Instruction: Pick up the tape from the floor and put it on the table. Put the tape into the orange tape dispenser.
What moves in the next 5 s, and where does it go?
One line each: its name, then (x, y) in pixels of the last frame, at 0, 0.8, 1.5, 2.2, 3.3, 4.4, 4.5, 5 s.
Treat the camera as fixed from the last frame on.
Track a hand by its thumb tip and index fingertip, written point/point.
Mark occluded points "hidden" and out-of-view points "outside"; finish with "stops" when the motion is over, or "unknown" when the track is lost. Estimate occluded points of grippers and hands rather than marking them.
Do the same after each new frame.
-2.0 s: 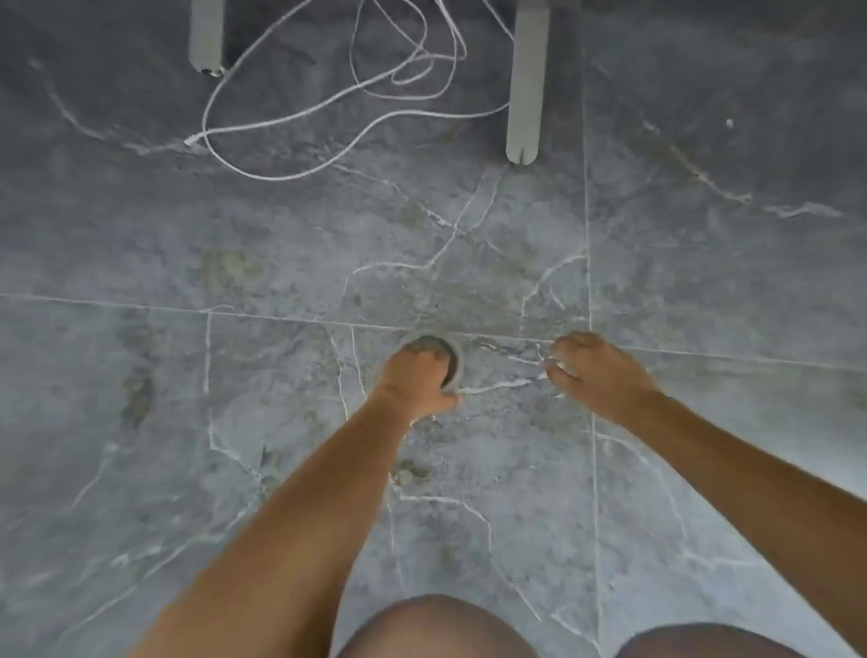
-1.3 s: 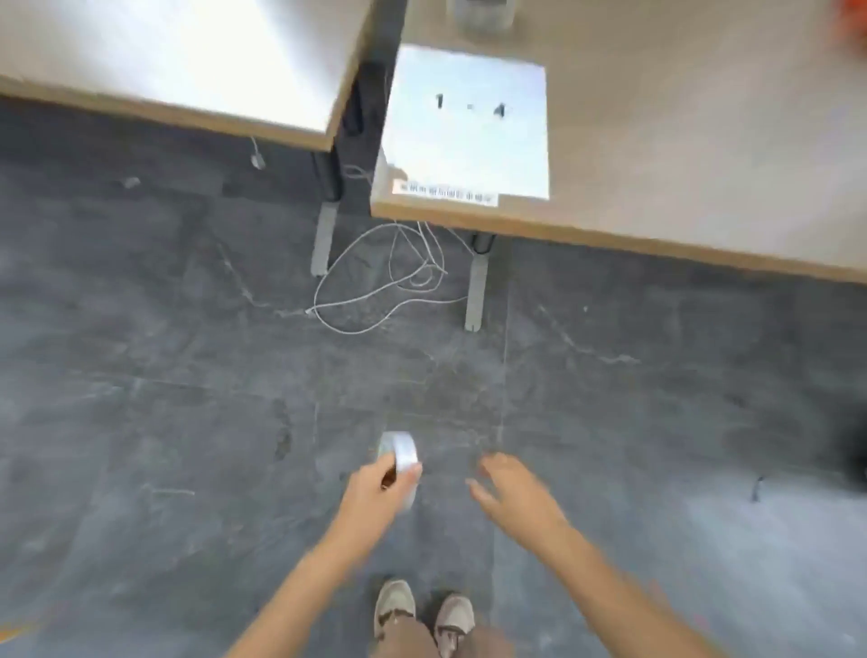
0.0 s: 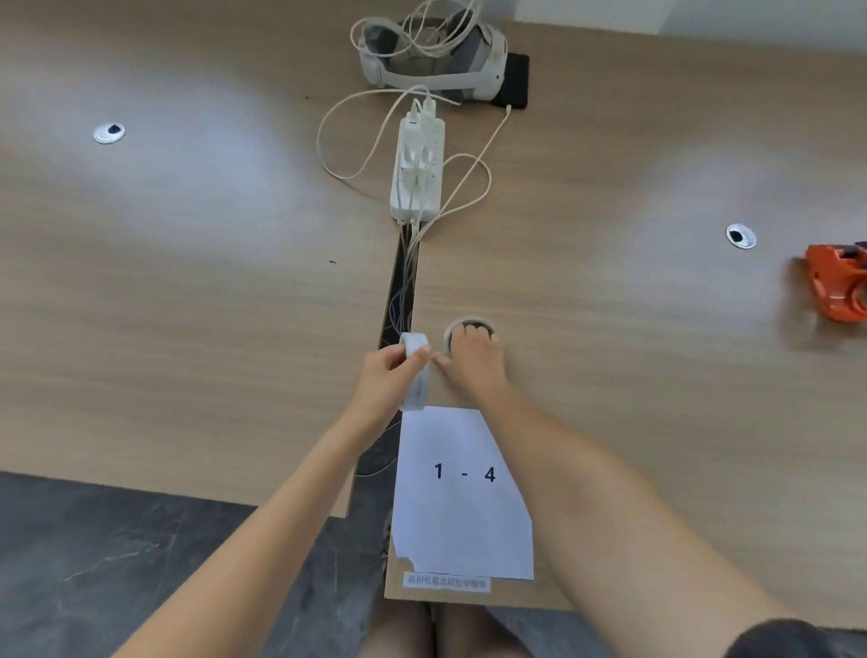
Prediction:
clear tape roll: (415, 369) (383, 395) (225, 445) (48, 460) outside outside outside outside
clear tape roll with printed core: (470, 338) (463, 399) (168, 498) outside outside outside outside outside
left hand: (428, 342)/(420, 375) (391, 360)/(400, 387) (134, 434)/(158, 468) outside outside outside outside outside
right hand: (435, 347)/(459, 332) (459, 387)/(450, 407) (213, 460)/(186, 491) outside outside outside outside outside

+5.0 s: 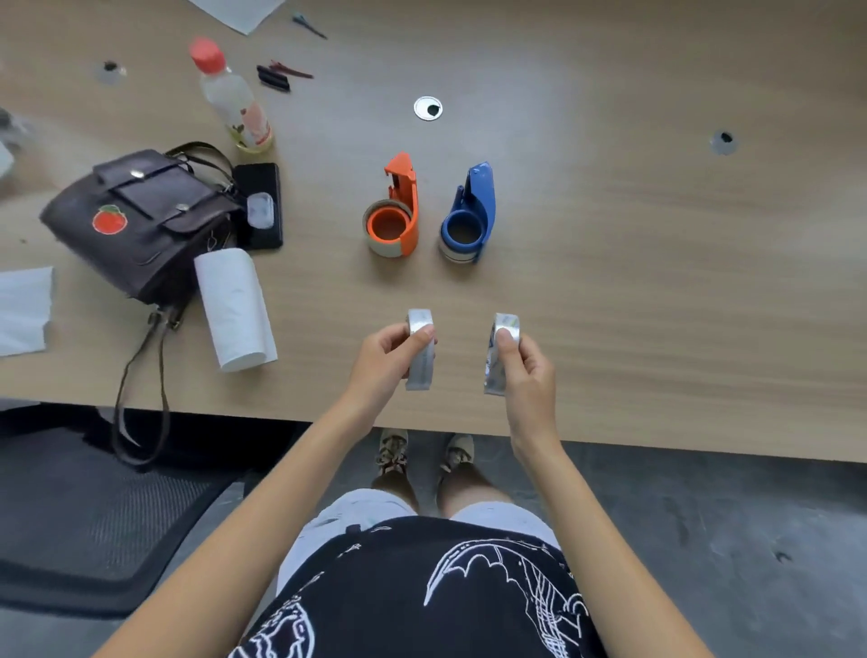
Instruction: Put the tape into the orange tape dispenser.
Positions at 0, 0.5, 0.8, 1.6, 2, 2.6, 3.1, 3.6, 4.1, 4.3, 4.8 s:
clear tape roll: (420, 349) (385, 289) (391, 286) (382, 288) stops
clear tape roll with printed core: (503, 354) (467, 296) (456, 294) stops
orange tape dispenser: (397, 210) (397, 210) (397, 210) (400, 206) (399, 205) (410, 186) (411, 248) (424, 268) (417, 269) (418, 274) (404, 267)
wide beige tape roll: (387, 231) (387, 231) (387, 231) (389, 221) (387, 217) (381, 186) (365, 238) (377, 231) (395, 212) (401, 214) (542, 252)
left hand: (430, 330)/(437, 344) (399, 314)/(399, 308) (391, 346)/(393, 331) (364, 201)/(369, 226) (364, 204)/(375, 222) (370, 183)/(377, 194) (360, 231)/(367, 245) (367, 228)/(395, 239) (391, 209)/(424, 231) (395, 224)/(428, 237) (377, 222)/(410, 231)
right hand: (500, 330)/(492, 363) (445, 309)/(450, 312) (440, 318)/(440, 315) (406, 203)/(410, 213) (409, 215)/(407, 221) (417, 207)/(412, 224) (438, 267)/(422, 261) (444, 289)/(431, 293) (408, 259)/(415, 237) (410, 266)/(414, 244) (529, 291)/(560, 250)

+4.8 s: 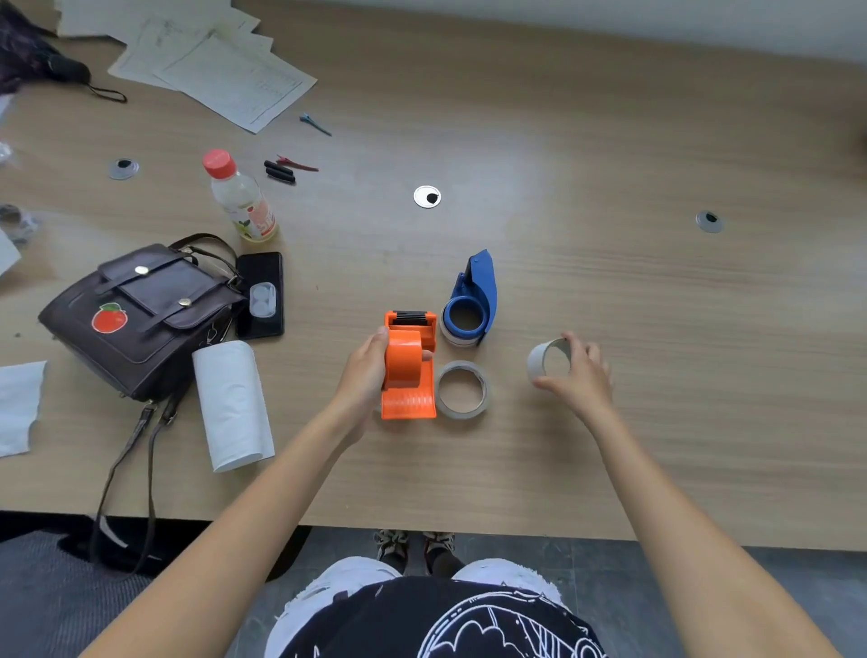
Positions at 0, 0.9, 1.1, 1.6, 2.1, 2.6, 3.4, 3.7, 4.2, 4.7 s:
clear tape roll with printed core: (462, 389) (461, 388) (458, 388) (464, 382) (436, 365) (447, 366) (437, 367) (437, 374) (423, 345) (437, 365)
orange tape dispenser: (408, 365) (408, 366) (408, 368) (412, 369) (436, 370) (449, 378) (440, 381) (447, 390) (442, 348) (450, 384)
left hand: (381, 324)/(414, 332) (385, 328)/(410, 333) (383, 329)/(407, 334) (388, 332)/(411, 337) (414, 331)/(443, 337) (451, 368)/(470, 343) (445, 389)/(457, 347) (445, 382)/(464, 358) (429, 350)/(451, 328) (441, 346)/(466, 346)
right hand: (534, 380)/(562, 336) (438, 415)/(476, 356) (432, 412)/(478, 355) (439, 399)/(483, 355) (424, 383)/(427, 344) (441, 381)/(436, 327) (440, 340)/(432, 329) (451, 330)/(442, 338) (456, 360)/(419, 380) (429, 363)/(423, 313)

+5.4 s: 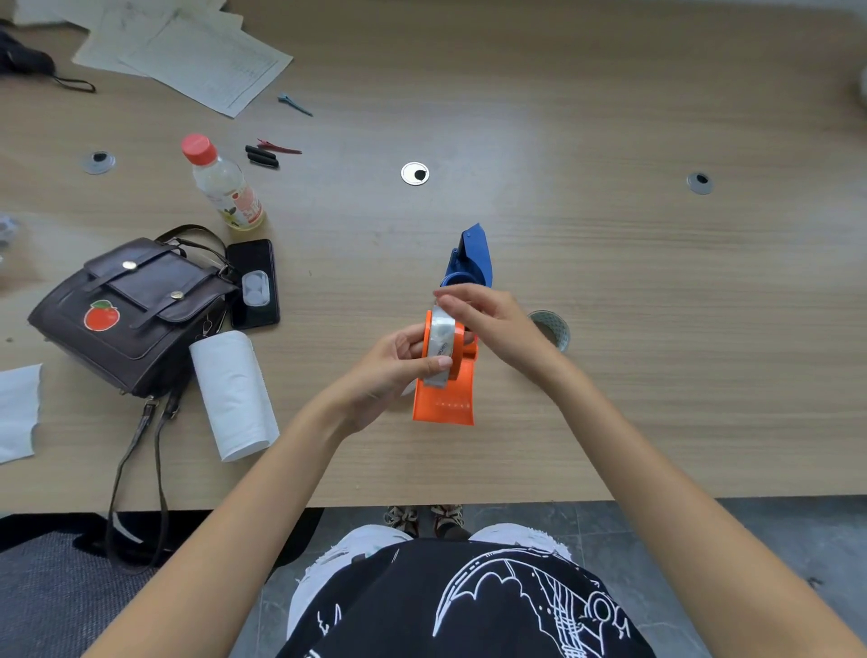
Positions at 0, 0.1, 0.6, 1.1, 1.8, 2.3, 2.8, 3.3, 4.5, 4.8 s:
clear tape roll with printed core: (440, 345) (440, 345) (442, 344) (434, 349) (430, 363) (430, 362) (434, 366) (425, 375) (412, 381) (399, 392)
orange tape dispenser: (447, 366) (444, 367) (446, 365) (437, 369) (422, 385) (428, 384) (426, 385) (415, 394) (444, 402) (437, 404)
left hand: (456, 363)/(465, 329) (453, 361)/(463, 327) (455, 363)/(463, 332) (450, 368)/(456, 338) (443, 383)/(451, 353) (442, 379)/(447, 349) (443, 377)/(454, 337) (433, 388)/(450, 347) (418, 341)/(431, 360) (409, 358)/(426, 366)
right hand: (441, 305)/(433, 305) (430, 339)/(427, 308) (447, 308)/(451, 313) (452, 322)/(449, 318) (472, 317)/(454, 314) (446, 337)/(449, 341) (460, 323)/(454, 331) (468, 303)/(464, 310) (466, 352)/(463, 360) (459, 348)/(463, 356)

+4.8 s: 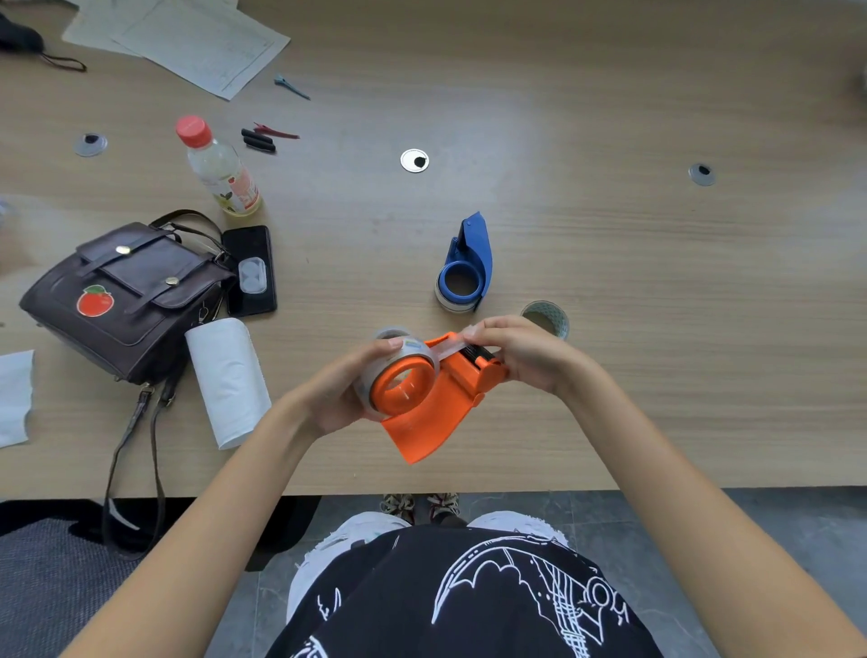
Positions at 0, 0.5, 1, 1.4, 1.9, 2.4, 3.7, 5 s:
clear tape roll with printed core: (398, 380) (397, 394) (395, 398) (399, 400) (399, 410) (400, 413) (405, 406) (410, 352)
orange tape dispenser: (436, 392) (435, 393) (433, 386) (438, 386) (437, 392) (438, 394) (443, 381) (444, 331)
left hand: (409, 345)/(425, 354) (412, 361)/(417, 376) (415, 358)/(416, 379) (417, 364)/(421, 381) (430, 366)/(426, 384) (435, 369)/(428, 390) (432, 371)/(432, 391) (427, 315)/(424, 335)
right hand: (459, 337)/(463, 344) (454, 335)/(458, 342) (474, 319)/(479, 325) (471, 313)/(478, 317) (472, 326)/(486, 331) (474, 328)/(484, 332) (471, 331)/(472, 334) (456, 304)/(458, 300)

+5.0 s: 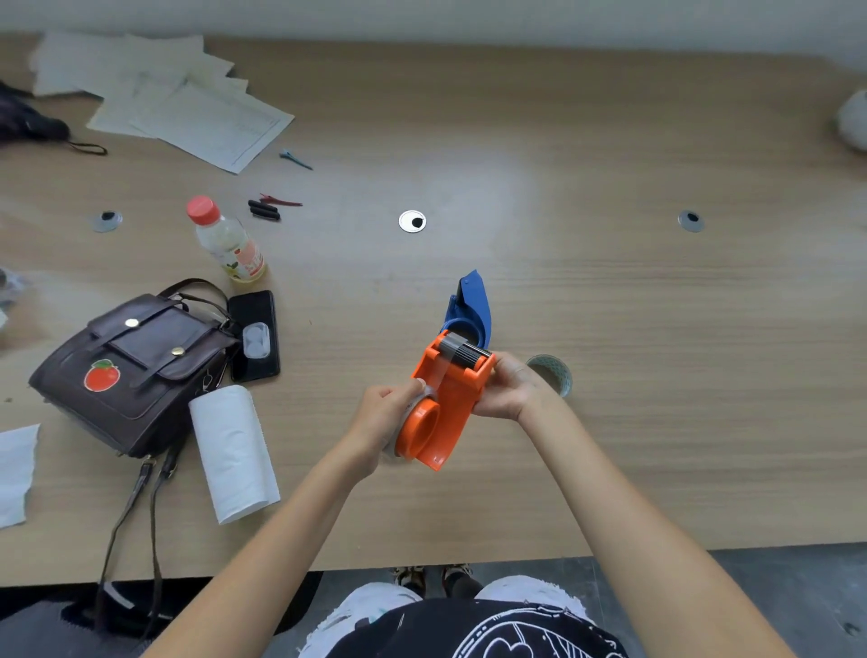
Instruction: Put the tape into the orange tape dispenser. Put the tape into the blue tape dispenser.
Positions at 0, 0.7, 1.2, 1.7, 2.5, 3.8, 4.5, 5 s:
clear tape roll with printed core: (410, 422) (363, 310) (364, 321) stops
orange tape dispenser: (444, 396) (382, 303) (378, 309) stops
blue tape dispenser: (469, 309) (469, 309) (469, 309) (469, 309) (464, 322) (460, 349) (459, 338) (443, 332)
narrow white tape roll: (459, 346) (459, 346) (459, 346) (459, 346) (455, 351) (455, 339) (525, 299) (533, 330)
left hand: (426, 384)/(424, 403) (350, 280)/(372, 299) (346, 297)/(375, 311) (336, 284)/(356, 293) (430, 348)/(448, 347) (459, 306)/(475, 323) (440, 298)/(464, 310) (427, 296)/(447, 305)
right hand: (456, 367)/(457, 363) (364, 300)/(369, 304) (360, 308)/(366, 315) (373, 297)/(399, 300) (478, 343)/(480, 345) (458, 318)/(461, 317) (511, 302)/(527, 283) (516, 348)/(540, 312)

